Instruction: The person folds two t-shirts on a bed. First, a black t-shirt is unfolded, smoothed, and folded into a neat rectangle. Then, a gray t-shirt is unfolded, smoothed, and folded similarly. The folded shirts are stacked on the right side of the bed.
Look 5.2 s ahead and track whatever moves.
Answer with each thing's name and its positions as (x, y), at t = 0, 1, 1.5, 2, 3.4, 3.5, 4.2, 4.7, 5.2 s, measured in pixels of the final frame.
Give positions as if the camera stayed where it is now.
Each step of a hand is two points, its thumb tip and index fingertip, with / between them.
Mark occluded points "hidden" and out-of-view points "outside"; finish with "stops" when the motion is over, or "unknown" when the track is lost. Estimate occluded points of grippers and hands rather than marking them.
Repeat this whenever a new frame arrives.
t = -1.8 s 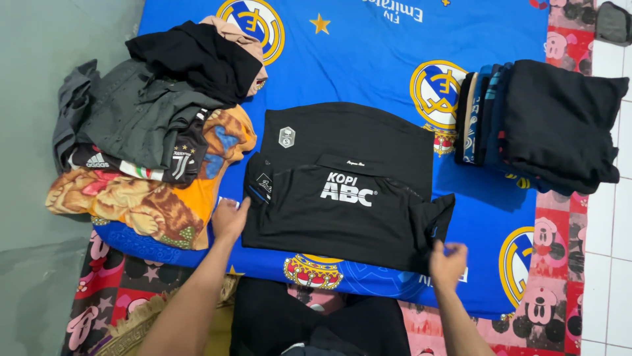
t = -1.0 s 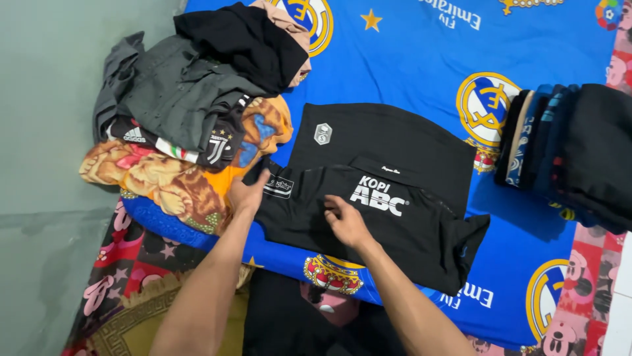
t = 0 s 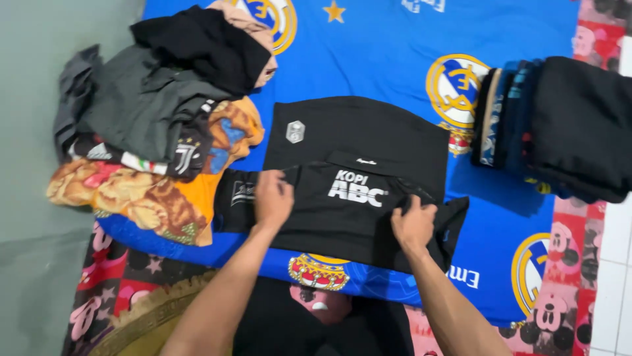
black t-shirt with white print: (353, 184) (340, 187) (343, 183) (347, 178) (347, 203) (347, 204) (348, 202) (354, 206) (354, 205)
left hand: (283, 185)/(283, 177) (486, 226)/(483, 219) (343, 110)/(338, 106) (281, 107)/(262, 91) (279, 167)/(271, 173) (269, 167)/(264, 171) (276, 179)/(268, 181) (228, 196)/(205, 192) (237, 173)/(232, 171)
right hand: (398, 212)/(411, 199) (481, 263)/(483, 264) (440, 191)/(444, 182) (433, 126)/(442, 125) (422, 191)/(421, 197) (430, 191)/(426, 197) (418, 198)/(421, 206) (338, 188)/(335, 180) (279, 188)/(281, 177)

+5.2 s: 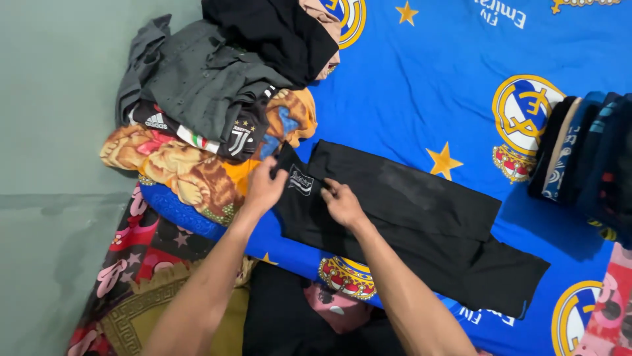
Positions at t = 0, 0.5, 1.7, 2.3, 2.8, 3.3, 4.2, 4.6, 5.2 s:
black t-shirt with white print: (393, 222) (403, 223) (393, 224) (376, 222) (381, 223) (378, 226) (380, 222) (375, 221) (373, 218)
left hand: (283, 171)/(278, 168) (305, 224)/(304, 206) (429, 228)/(414, 222) (459, 237)/(462, 231) (474, 240)/(472, 236) (468, 242)/(469, 236) (480, 218)/(463, 231) (466, 241)/(456, 231) (472, 239)/(462, 238)
right hand: (320, 192)/(323, 181) (337, 200)/(346, 202) (481, 253)/(490, 252) (509, 274)/(522, 285) (519, 280)/(519, 287) (473, 247)/(478, 245) (467, 268)/(470, 259) (473, 302)/(465, 303) (471, 321)/(482, 322)

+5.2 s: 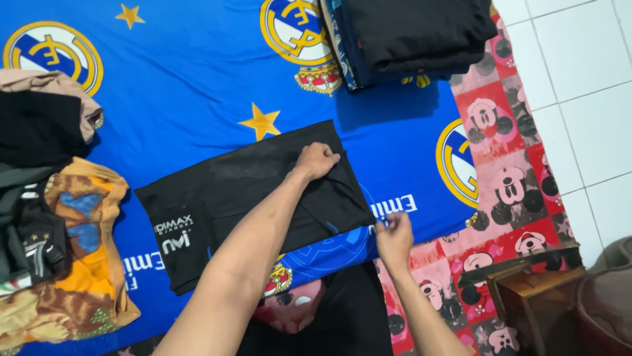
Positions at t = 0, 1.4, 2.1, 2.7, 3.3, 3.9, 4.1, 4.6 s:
left hand: (338, 158)/(333, 163) (348, 163)/(345, 163) (341, 163)/(335, 165) (325, 171)/(318, 179) (344, 163)/(337, 159) (344, 149)/(339, 152) (343, 157)/(336, 161) (337, 161)/(330, 161)
right hand: (379, 225)/(388, 219) (366, 219)/(359, 229) (365, 218)/(363, 227) (366, 222)/(356, 229) (368, 218)/(362, 224) (368, 213)/(362, 221) (358, 217)/(362, 225) (358, 217)/(356, 224)

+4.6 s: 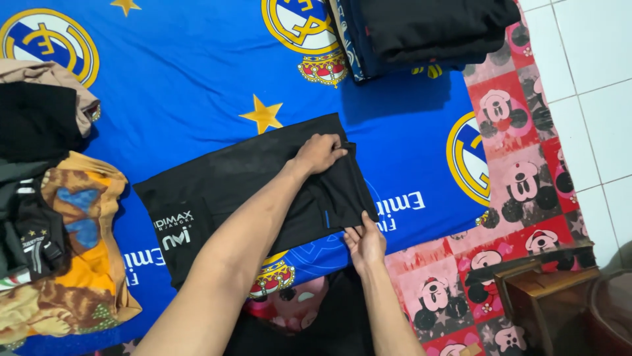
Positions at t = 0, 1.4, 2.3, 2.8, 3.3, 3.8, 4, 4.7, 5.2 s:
black t-shirt with white print: (252, 194) (236, 187) (236, 185) (238, 186) (240, 187) (254, 181) (248, 184) (250, 176) (253, 183)
left hand: (343, 153)/(337, 153) (240, 206)/(237, 201) (342, 197)/(342, 205) (344, 213)/(342, 215) (343, 207)/(344, 212) (336, 200)/(334, 204) (290, 215)/(291, 224) (190, 232)/(184, 242) (191, 246)/(186, 245)
right hand: (364, 211)/(363, 219) (294, 162)/(283, 156) (318, 137)/(318, 138) (326, 136)/(328, 139) (323, 145)/(322, 148) (311, 152)/(316, 146) (305, 152)/(306, 141) (146, 176)/(129, 152) (173, 168)/(170, 166)

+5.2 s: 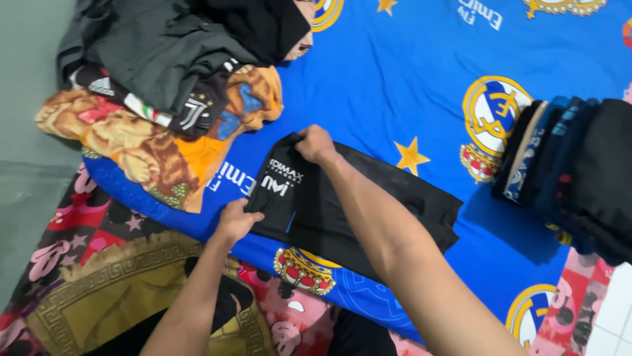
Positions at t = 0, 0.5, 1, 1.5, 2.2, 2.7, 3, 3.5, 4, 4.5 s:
black t-shirt with white print: (346, 208) (363, 221) (402, 240) (414, 244) (409, 243) (545, 271) outside outside outside outside
left hand: (260, 215)/(252, 209) (295, 239)/(295, 228) (415, 302)/(417, 281) (442, 313)/(445, 299) (390, 229)/(373, 221) (497, 237)/(497, 215) outside (597, 182)/(570, 158) (592, 164)/(576, 137) (401, 144)/(383, 116)
right hand: (299, 145)/(296, 140) (334, 146)/(325, 143) (426, 206)/(428, 183) (460, 223)/(473, 208) (429, 245)/(432, 245) (587, 278)/(584, 256) outside outside outside (472, 184)/(508, 146)

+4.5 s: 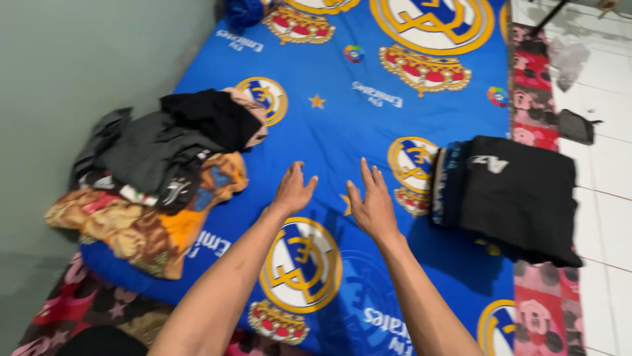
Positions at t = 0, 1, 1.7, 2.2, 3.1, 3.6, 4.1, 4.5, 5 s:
gray-green button-up shirt: (156, 150) (198, 137) (186, 159) (213, 169) (155, 103) stops
gray t-shirt: (99, 140) (99, 140) (99, 140) (99, 140) (101, 119) (18, 104) (201, 190) (228, 222) (250, 231)
left hand: (315, 180)/(301, 166) (165, 165)/(169, 170) (191, 179)/(194, 179) (138, 172)/(157, 169) (114, 137)/(108, 134) (79, 85)/(91, 99) (218, 168)/(211, 146) (220, 196)/(233, 181) (250, 199)/(259, 193)
right hand: (348, 186)/(363, 160) (156, 193)/(174, 161) (190, 162)/(180, 175) (233, 157)/(226, 145) (168, 163)/(181, 160) (68, 118)/(107, 93) (235, 178)/(229, 181) (269, 219)/(274, 205) (286, 209)/(283, 211)

